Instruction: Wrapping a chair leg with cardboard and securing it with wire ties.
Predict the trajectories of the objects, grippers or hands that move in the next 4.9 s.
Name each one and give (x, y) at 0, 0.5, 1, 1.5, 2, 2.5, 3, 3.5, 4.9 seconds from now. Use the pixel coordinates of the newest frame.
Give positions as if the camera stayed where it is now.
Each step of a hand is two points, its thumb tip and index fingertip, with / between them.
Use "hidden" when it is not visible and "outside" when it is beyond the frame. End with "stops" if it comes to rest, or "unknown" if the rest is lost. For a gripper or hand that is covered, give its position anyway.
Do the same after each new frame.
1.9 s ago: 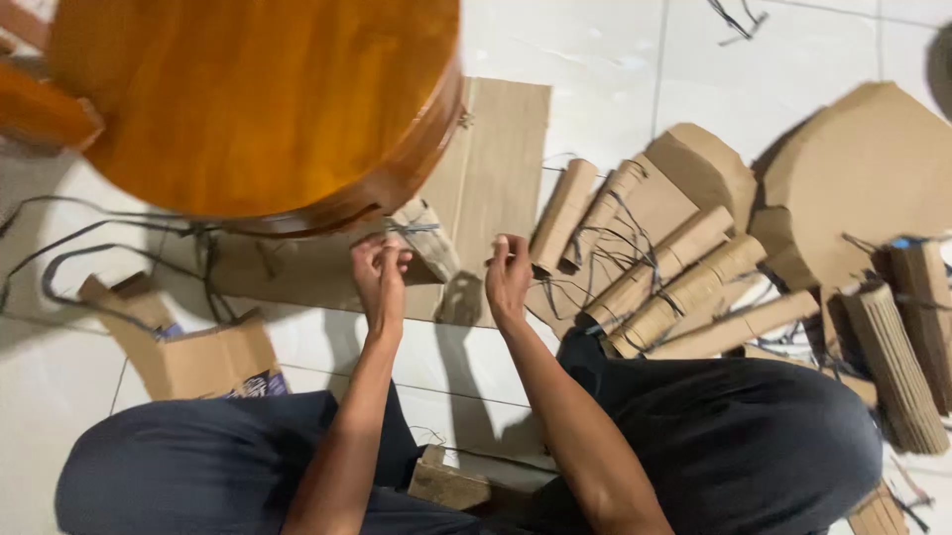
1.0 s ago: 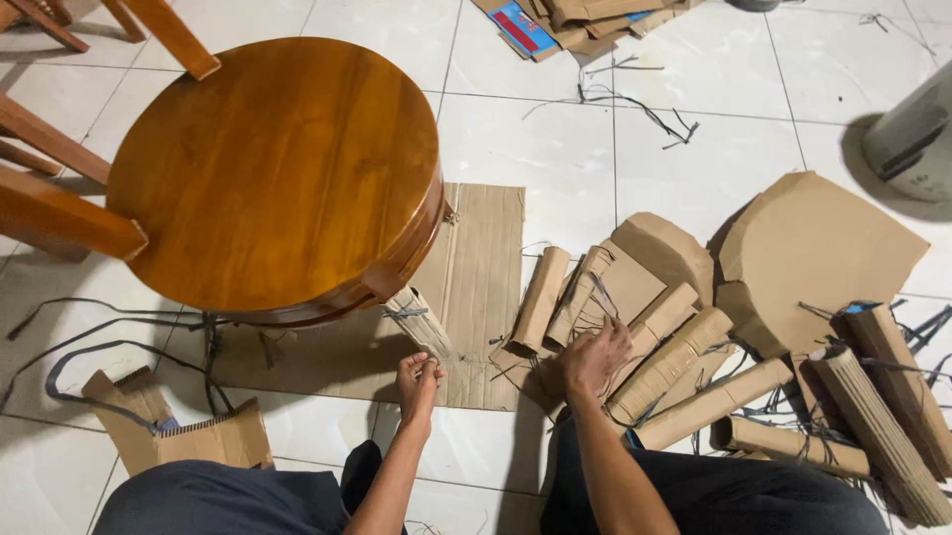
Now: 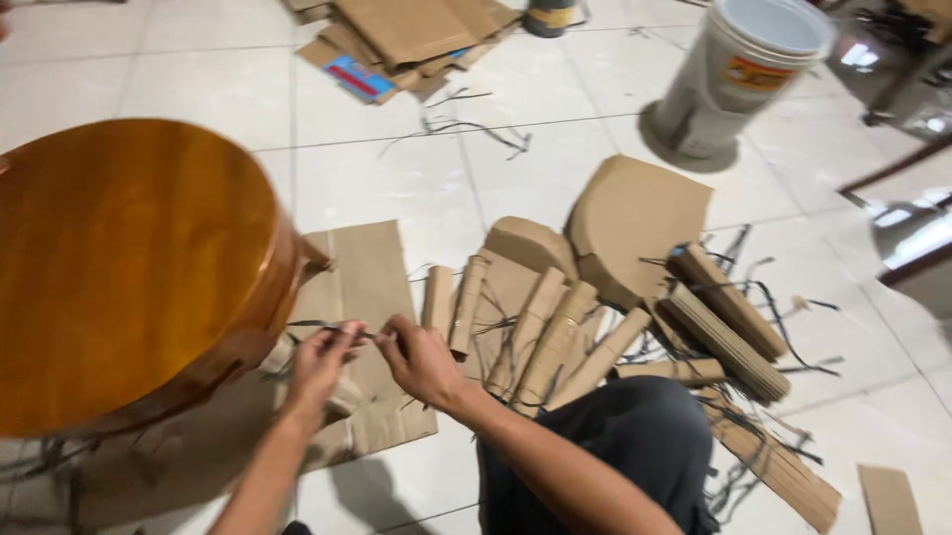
dark gray tie strip: (361, 334) (383, 289) (373, 298) (378, 289) (465, 279) (530, 285) (537, 299) (471, 330) (352, 335)
left hand: (351, 327)/(358, 328) (332, 286)/(349, 294) (314, 282)/(329, 280) (329, 293)/(341, 297) (378, 293)/(385, 296) (430, 258)/(445, 258) (421, 249)/(434, 263) (417, 254)/(427, 276) (302, 276)/(319, 291)
right hand: (381, 341)/(385, 341) (435, 299)/(447, 305) (414, 308)/(426, 311) (417, 292)/(428, 303) (531, 285)/(524, 294) (597, 310)/(581, 313) (609, 317)/(596, 328) (540, 306)/(551, 293) (369, 337)/(372, 341)

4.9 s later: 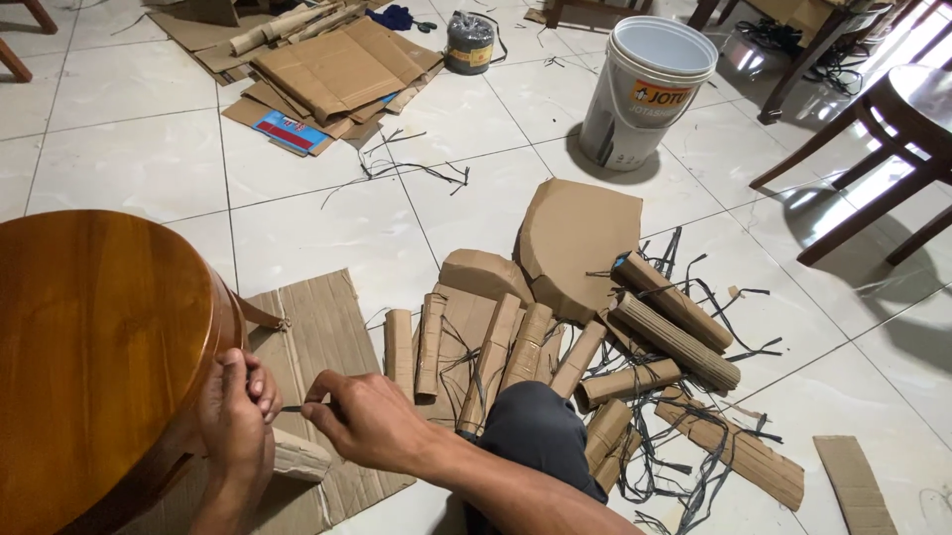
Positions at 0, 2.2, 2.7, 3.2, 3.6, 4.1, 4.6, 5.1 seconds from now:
dark gray tie strip: (295, 407) (317, 353) (317, 351) (328, 326) (329, 374) (292, 417) (292, 424) (277, 441)
right hand: (312, 407)/(316, 411) (341, 355)/(341, 355) (345, 349)/(345, 351) (347, 323)/(351, 325) (334, 376)/(332, 380) (286, 425)/(270, 407) (287, 430)/(270, 413) (312, 427)/(290, 412)

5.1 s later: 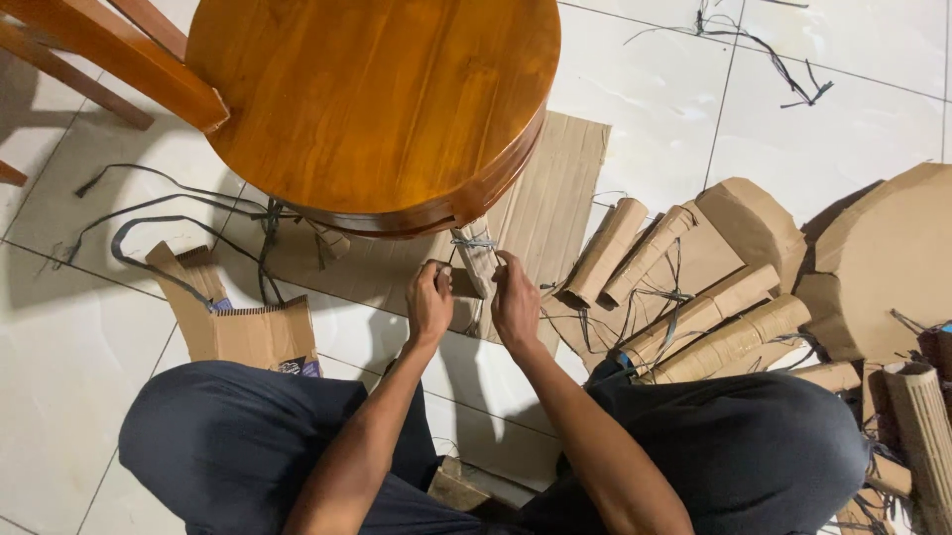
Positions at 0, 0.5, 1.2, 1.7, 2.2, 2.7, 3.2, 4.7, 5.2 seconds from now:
dark gray tie strip: (470, 269) (465, 279) (458, 275) (467, 285) (471, 269) (473, 267) (490, 258) (478, 254) (478, 262)
left hand: (445, 272)/(450, 275) (447, 293)/(452, 295) (478, 293)/(478, 298) (454, 274)/(468, 270) (466, 263)/(466, 280) (443, 258)/(446, 261) (441, 250)/(439, 252) (470, 265)/(462, 262) (474, 256)/(468, 253)
right hand: (502, 278)/(494, 254) (489, 284)/(481, 273) (473, 287)/(461, 267) (474, 283)/(461, 276) (482, 279)/(470, 274) (498, 261)/(485, 262) (530, 246)/(516, 251) (498, 250)/(488, 257) (484, 265)/(473, 273)

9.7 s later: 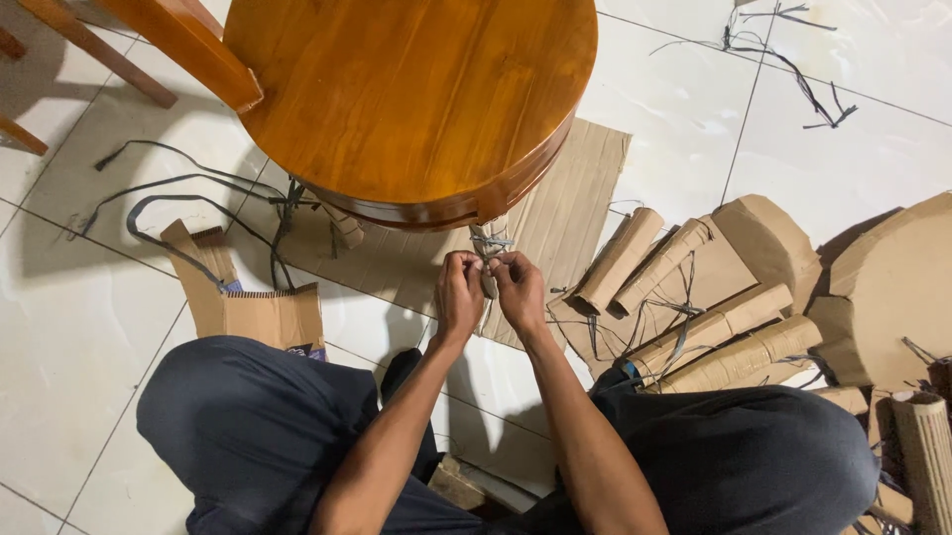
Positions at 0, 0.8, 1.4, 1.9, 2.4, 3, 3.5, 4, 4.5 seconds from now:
thin dark tie strip: hidden hidden hidden hidden hidden hidden hidden (704, 328) (730, 320)
left hand: (479, 262)/(477, 263) (467, 264)/(464, 251) (470, 256)/(466, 259) (479, 257)/(475, 260) (486, 269)/(484, 267) (487, 263)/(486, 266) (488, 294)/(488, 296) (506, 302)/(505, 303) (500, 307)/(501, 303)
right hand: (493, 264)/(491, 262) (546, 291)/(543, 296) (527, 267)/(521, 266) (500, 275)/(496, 282) (500, 287)/(489, 288) (505, 292)/(496, 296) (639, 313)/(655, 308) (686, 341)/(713, 337) (751, 307)/(749, 308)

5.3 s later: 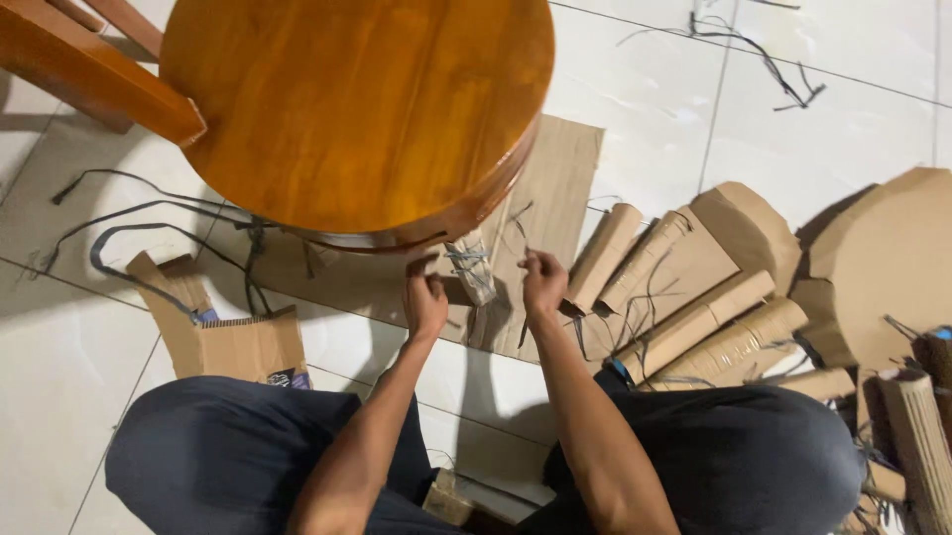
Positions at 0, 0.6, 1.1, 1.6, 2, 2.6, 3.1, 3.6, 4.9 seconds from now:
thin dark tie strip: (527, 260) (470, 260) (465, 295) (449, 303) (461, 306) (456, 294) (461, 306) (457, 296) (463, 281)
left hand: (436, 279)/(440, 268) (443, 265)/(446, 263) (440, 284)/(451, 289) (445, 294)/(454, 294) (462, 292)/(469, 292) (455, 306)/(463, 300) (454, 318)/(458, 306) (447, 308)/(447, 309) (433, 272)/(462, 279)
right hand: (530, 260)/(527, 259) (489, 260)/(486, 258) (490, 298)/(482, 297) (452, 311)/(447, 314) (453, 324)/(449, 323) (452, 293)/(453, 283) (469, 286)/(467, 285) (467, 295)/(464, 291) (465, 285)/(467, 281)

